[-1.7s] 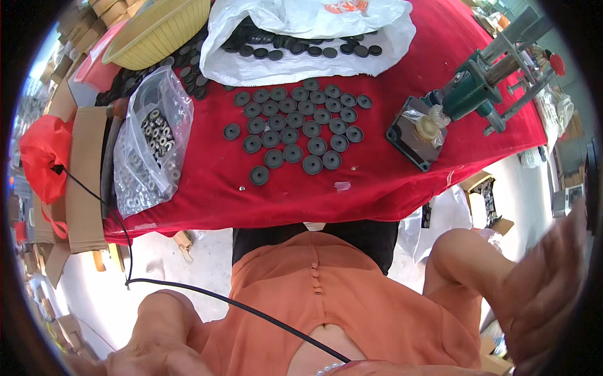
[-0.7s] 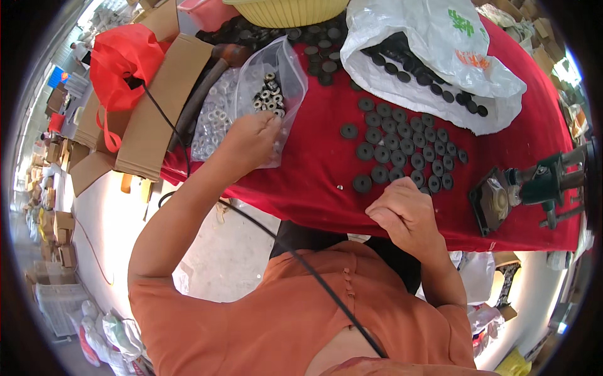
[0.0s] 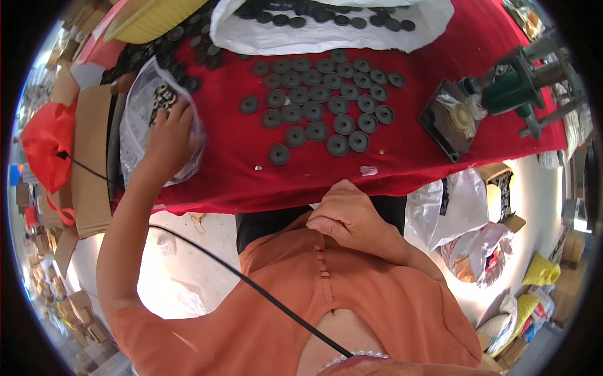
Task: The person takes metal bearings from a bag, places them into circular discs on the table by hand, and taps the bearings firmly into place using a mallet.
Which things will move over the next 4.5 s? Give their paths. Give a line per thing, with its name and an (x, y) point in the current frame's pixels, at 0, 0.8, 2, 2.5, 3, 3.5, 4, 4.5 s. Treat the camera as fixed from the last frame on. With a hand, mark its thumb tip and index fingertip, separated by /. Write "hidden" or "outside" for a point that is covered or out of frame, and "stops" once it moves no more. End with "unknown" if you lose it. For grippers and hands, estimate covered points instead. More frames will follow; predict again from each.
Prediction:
metal bearing: hidden hidden hidden hidden hidden (341, 160) (334, 144) (334, 144)
left hand: (192, 137)/(187, 108) (164, 84)/(167, 86) (299, 146)/(299, 138) (326, 161)/(325, 153) (331, 158)/(332, 148) (328, 162)/(329, 147) (308, 158)/(313, 146) (330, 177)/(341, 151)
right hand: (309, 226)/(315, 225) (327, 218)/(331, 216) (358, 154)/(366, 137) (366, 154)/(372, 136) (365, 163)/(367, 142) (342, 171)/(347, 152) (361, 157)/(369, 135) (355, 168)/(363, 139)

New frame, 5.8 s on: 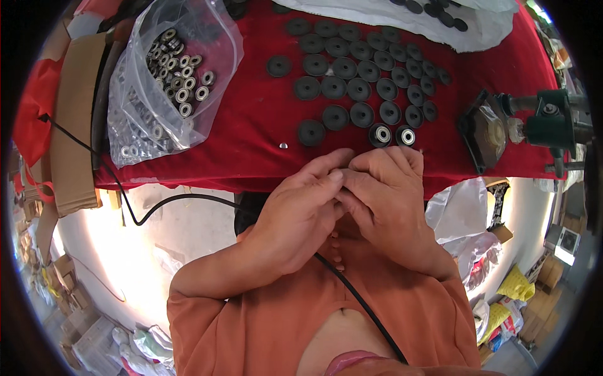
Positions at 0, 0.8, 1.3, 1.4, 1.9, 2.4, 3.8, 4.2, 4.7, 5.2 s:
metal bearing: hidden (291, 176) (308, 184) (312, 181) (349, 117) (336, 118) hidden (333, 116) stops
left hand: (334, 170)/(355, 152) (290, 174)/(294, 149) (303, 184)/(303, 147) (307, 184)/(309, 142) (295, 176)/(309, 148) (308, 176)/(318, 149) (195, 74)/(199, 58) (208, 61)/(198, 54) (197, 74)/(193, 67) (209, 86)/(211, 75)
right hand: (345, 193)/(343, 177) (325, 153)/(318, 132) (321, 192)/(316, 162) (321, 194)/(318, 167) (352, 130)/(356, 111) (338, 159)/(344, 123) (344, 141)/(334, 115) (348, 149)/(345, 118) (369, 165)/(376, 131) (383, 159)/(384, 129)

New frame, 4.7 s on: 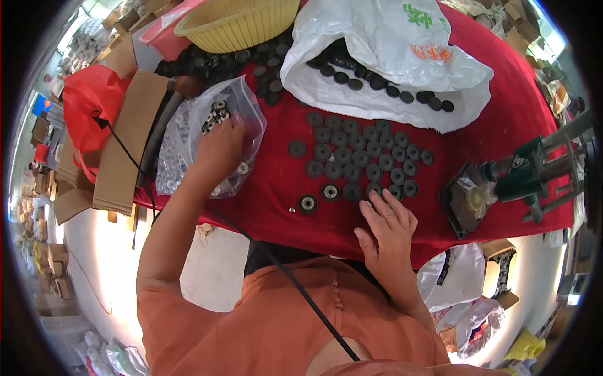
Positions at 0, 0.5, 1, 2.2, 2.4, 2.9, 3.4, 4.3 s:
metal bearing: hidden hidden hidden hidden hidden (363, 180) (356, 190) hidden
metal bearing: hidden hidden hidden (303, 175) (304, 176) (304, 178) (305, 178) (338, 199)
left hand: (238, 141)/(235, 134) (246, 153)/(248, 144) (237, 143)/(245, 134) (305, 180)/(302, 170) (306, 181)/(303, 171) (305, 183)/(303, 172) (305, 183)/(304, 173) (343, 206)/(339, 166)
right hand: (358, 230)/(363, 204) (370, 227)/(372, 203) (369, 232)/(372, 209) (342, 197)/(340, 195) (341, 199)/(339, 194) (359, 194)/(364, 179) (358, 200)/(361, 186) (345, 214)/(347, 193)

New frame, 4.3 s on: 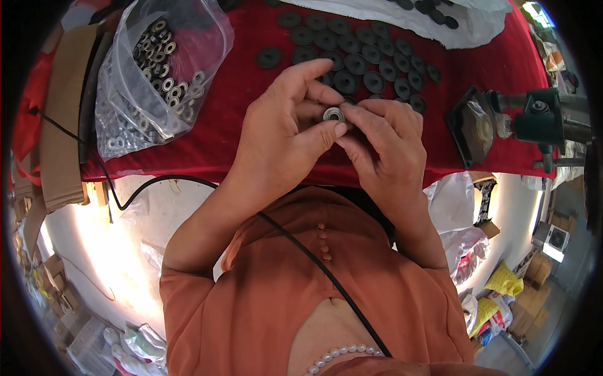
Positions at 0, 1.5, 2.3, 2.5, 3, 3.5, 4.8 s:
metal bearing: (333, 116) (378, 105) hidden hidden hidden (378, 106) (378, 106)
left hand: (341, 125)/(331, 72) (341, 142)/(360, 118) (221, 87)/(228, 55) (189, 79)/(191, 53) (165, 68)/(166, 50) (172, 64)/(171, 44) (202, 210)/(198, 211)
right hand: (342, 136)/(347, 107) (380, 117)/(388, 101) (340, 136)/(342, 109) (341, 136)/(344, 107) (355, 115)/(352, 98) (396, 111)/(396, 92) (404, 141)/(414, 111)

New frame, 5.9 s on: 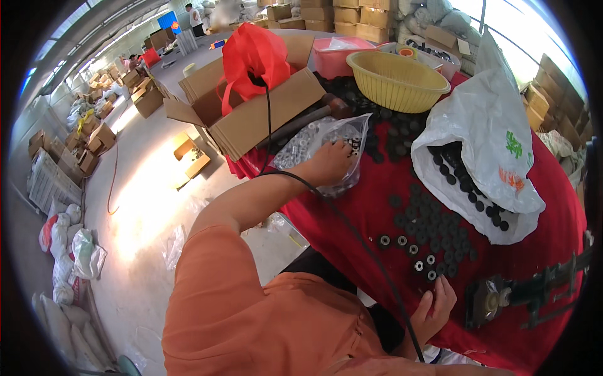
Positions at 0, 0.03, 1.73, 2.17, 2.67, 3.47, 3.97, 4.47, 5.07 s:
handful of metal bearings: hidden hidden (421, 214) (427, 215) (425, 221) (426, 235) (426, 243) (420, 239) (420, 240)
metal bearing: hidden hidden hidden hidden (458, 233) (451, 268) stops
metal bearing: hidden hidden hidden hidden hidden hidden (450, 247) (442, 272) (440, 273)
left hand: (345, 170)/(349, 152) (344, 173)/(349, 155) (430, 192)/(443, 206) (429, 189)/(450, 202) (432, 197)/(451, 211) (438, 230)/(449, 232) stops
right hand: (430, 292)/(439, 279) (430, 293)/(439, 280) (445, 261)/(453, 250) (430, 231)/(438, 215) (455, 242)/(459, 235) (450, 276)/(455, 268) (452, 254)/(457, 248) (441, 278)/(446, 272) (451, 282)/(457, 271)

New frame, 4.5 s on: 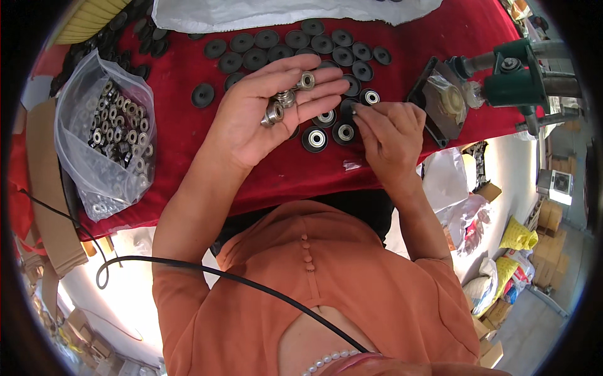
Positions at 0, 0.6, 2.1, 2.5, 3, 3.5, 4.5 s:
handful of metal bearings: (282, 103) (282, 107) (272, 101) (272, 104) (291, 116) (272, 102) (270, 98)
metal bearing: (306, 80) (308, 82) (348, 84) stops
metal bearing: hidden hidden hidden hidden (310, 89) (372, 64) (364, 69)
left hand: (293, 70)/(321, 59) (295, 71)/(323, 60) (281, 64)/(304, 54) (283, 67)/(309, 55) (305, 81)/(332, 71) (279, 63)/(304, 59) (274, 58)/(302, 57)
right hand: (361, 117)/(362, 107) (380, 111)/(377, 94) (355, 99)/(354, 85) (365, 119)/(376, 94) (340, 105)/(343, 75) (372, 73)/(377, 59) (344, 105)/(370, 70)

